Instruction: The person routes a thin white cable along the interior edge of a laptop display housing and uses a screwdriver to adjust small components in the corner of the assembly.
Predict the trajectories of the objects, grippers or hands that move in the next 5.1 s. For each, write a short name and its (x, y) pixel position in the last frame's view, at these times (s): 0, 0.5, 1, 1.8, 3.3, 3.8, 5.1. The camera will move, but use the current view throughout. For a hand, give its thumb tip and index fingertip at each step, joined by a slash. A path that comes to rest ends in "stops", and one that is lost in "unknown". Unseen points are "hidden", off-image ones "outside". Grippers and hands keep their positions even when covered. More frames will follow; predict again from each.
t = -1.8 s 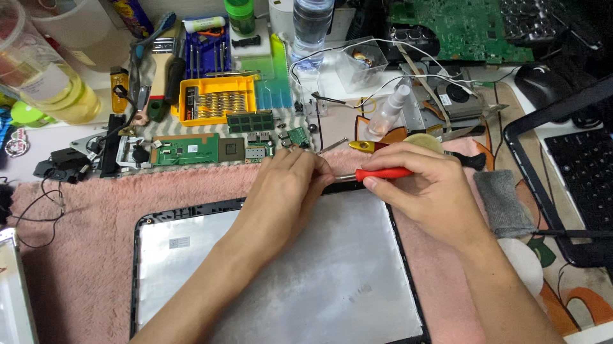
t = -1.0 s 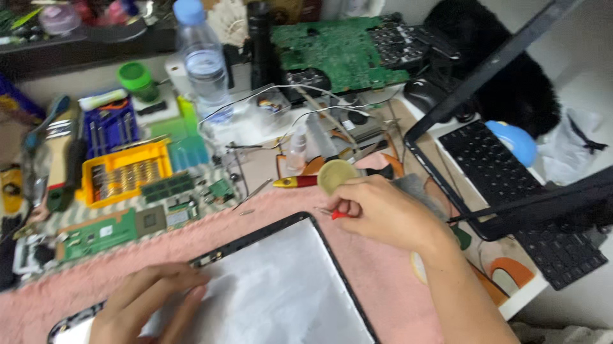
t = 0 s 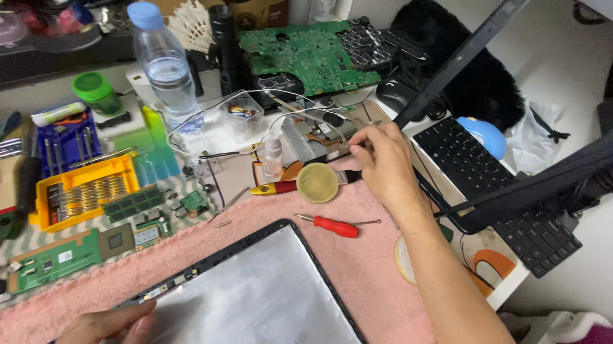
black and white antenna cable: (263, 92) (270, 90) (233, 101) (259, 87) (210, 289) (227, 243) (239, 195)
left hand: (147, 318)/(154, 308) (140, 331)/(154, 290) outside/(150, 293) (91, 342)/(78, 302) outside outside outside
right hand: (355, 148)/(353, 144) (353, 140)/(350, 135) (206, 170)/(192, 163) (224, 47)/(217, 23) (290, 297)/(277, 286) (337, 195)/(322, 194) (374, 247)/(361, 247)

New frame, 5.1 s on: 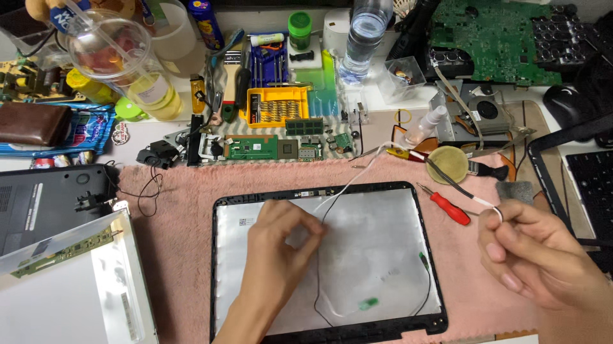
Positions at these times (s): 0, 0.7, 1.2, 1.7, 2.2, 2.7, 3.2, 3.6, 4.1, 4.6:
black and white antenna cable: (383, 149) (405, 147) (395, 129) (357, 212) (351, 267) (331, 303) (309, 313) (330, 301) (333, 320) (338, 272)
left hand: (321, 230)/(319, 233) (273, 235)/(269, 221) (394, 226)/(404, 217) (364, 264)/(345, 213) (304, 267)/(327, 247) (317, 309)/(322, 296) (299, 318)/(309, 292) (263, 303)/(259, 292) (253, 292)/(256, 315) (277, 289)/(281, 267)
right hand: (503, 233)/(492, 229) (520, 206)/(514, 197) (493, 260)/(493, 256) (425, 281)/(418, 279) (423, 332)/(398, 333) outside/(382, 340) (369, 291)/(332, 280) (447, 235)/(421, 249) (457, 225)/(441, 202) (461, 211)/(454, 201)

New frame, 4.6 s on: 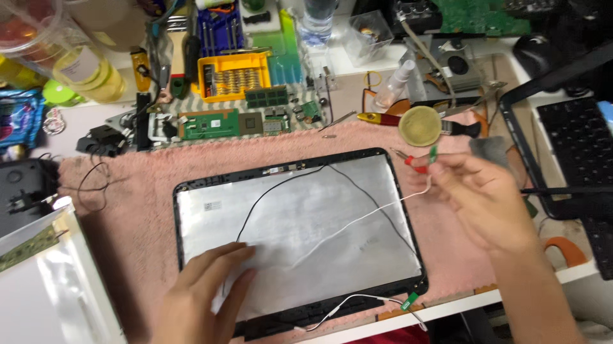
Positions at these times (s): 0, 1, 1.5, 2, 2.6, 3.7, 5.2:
black and white antenna cable: (316, 248) (345, 299) (386, 315) (390, 297) (402, 259) (396, 210) (403, 215)
left hand: (249, 274)/(252, 251) (352, 186)/(347, 188) (205, 221)/(195, 217) (295, 189)/(293, 186) (357, 175)/(352, 155) (339, 164)/(343, 150) (340, 171)/(356, 149)
right hand: (435, 173)/(429, 164) (451, 176)/(443, 172) (476, 163)/(467, 161) (373, 155)/(369, 155) (362, 156)/(372, 159) (363, 149)/(374, 154) (377, 153)/(379, 154)

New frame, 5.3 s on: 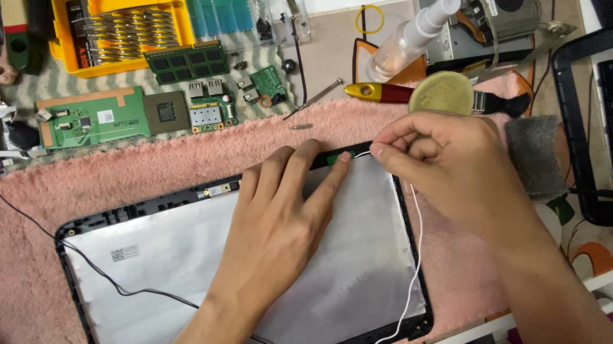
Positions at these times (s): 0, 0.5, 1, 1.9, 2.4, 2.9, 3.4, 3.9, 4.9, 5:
red-handled screwdriver: (446, 178) (446, 178) (446, 178) (446, 178) (446, 178) (446, 178) (466, 129) (451, 125) (437, 133) (436, 135)
black and white antenna cable: (417, 270) (418, 267) (411, 259) (415, 253) (423, 263) (426, 257) (425, 266) (423, 248) stops
left hand: (322, 196)/(346, 155) (319, 193)/(340, 159) (325, 193)/(337, 157) (324, 196)/(336, 162) (363, 191)/(362, 155) (394, 216)/(390, 188) (374, 202)/(369, 167) (375, 198)/(368, 170) (382, 198)/(371, 150) (381, 197)/(371, 150)
right hand: (376, 151)/(379, 150) (374, 149)/(374, 151) (375, 170)/(361, 154) (406, 158)/(405, 132) (400, 170)/(389, 137) (439, 181)/(438, 144) (465, 126)/(449, 114) (432, 117)/(426, 123) (413, 126)/(417, 131) (411, 130)/(413, 133)

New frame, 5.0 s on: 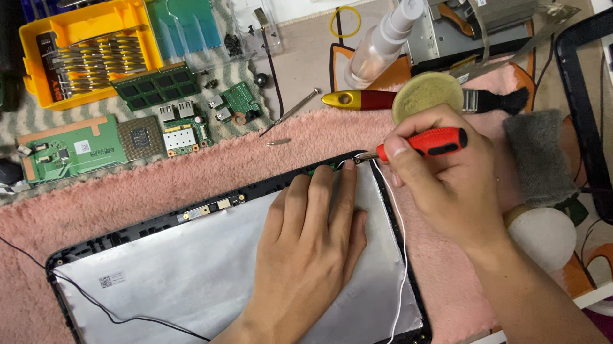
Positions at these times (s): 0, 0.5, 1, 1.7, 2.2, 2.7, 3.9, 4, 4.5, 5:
red-handled screwdriver: (417, 145) (436, 144) (430, 144) (426, 143) (437, 140) (435, 141) (433, 142) (434, 141) (434, 142) (465, 152)
black and white antenna cable: (406, 263) (405, 264) (404, 265) (407, 268) (408, 274) (408, 275) (357, 299) (346, 297) (409, 246) (424, 254)
left hand: (363, 213)/(350, 164) (362, 212)/(348, 163) (361, 213)/(348, 164) (364, 213)/(351, 165) (364, 215)/(352, 165) (363, 214)/(351, 166) (350, 219)/(335, 245) (335, 218)/(321, 238) (437, 283)/(412, 286) (435, 277)/(413, 277)
right hand: (392, 139)/(395, 142) (413, 135)/(417, 138) (408, 136)/(412, 139) (403, 134)/(409, 142) (412, 130)/(415, 139) (406, 132)/(411, 145) (405, 136)/(410, 144) (404, 138)/(410, 146) (402, 138)/(410, 143) (429, 141)/(437, 153)

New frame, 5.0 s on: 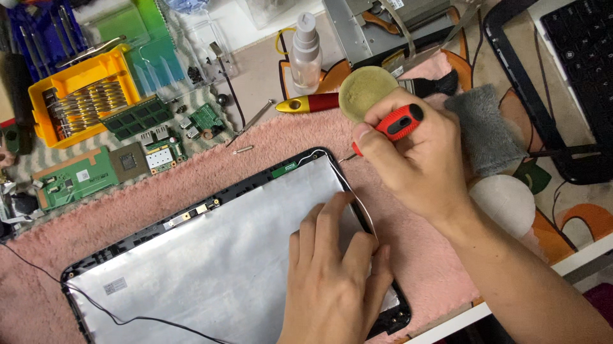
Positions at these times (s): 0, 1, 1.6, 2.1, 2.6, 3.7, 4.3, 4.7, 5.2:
red-handled screwdriver: (385, 131) (369, 139) (369, 142) (370, 144) stops
black and white antenna cable: (372, 227) (362, 224) (361, 226) (364, 229) (365, 229) (369, 228) (361, 225) stops
left hand: (385, 247)/(367, 250) (372, 254)/(361, 257) (374, 259)/(363, 258) (377, 259)/(364, 255) (375, 259)/(363, 260) (379, 254)/(370, 253) (366, 248)/(361, 233) (365, 250)/(360, 227) (361, 249)/(357, 248)
right hand: (360, 127)/(370, 137) (346, 140)/(356, 148) (339, 141)/(352, 152) stops

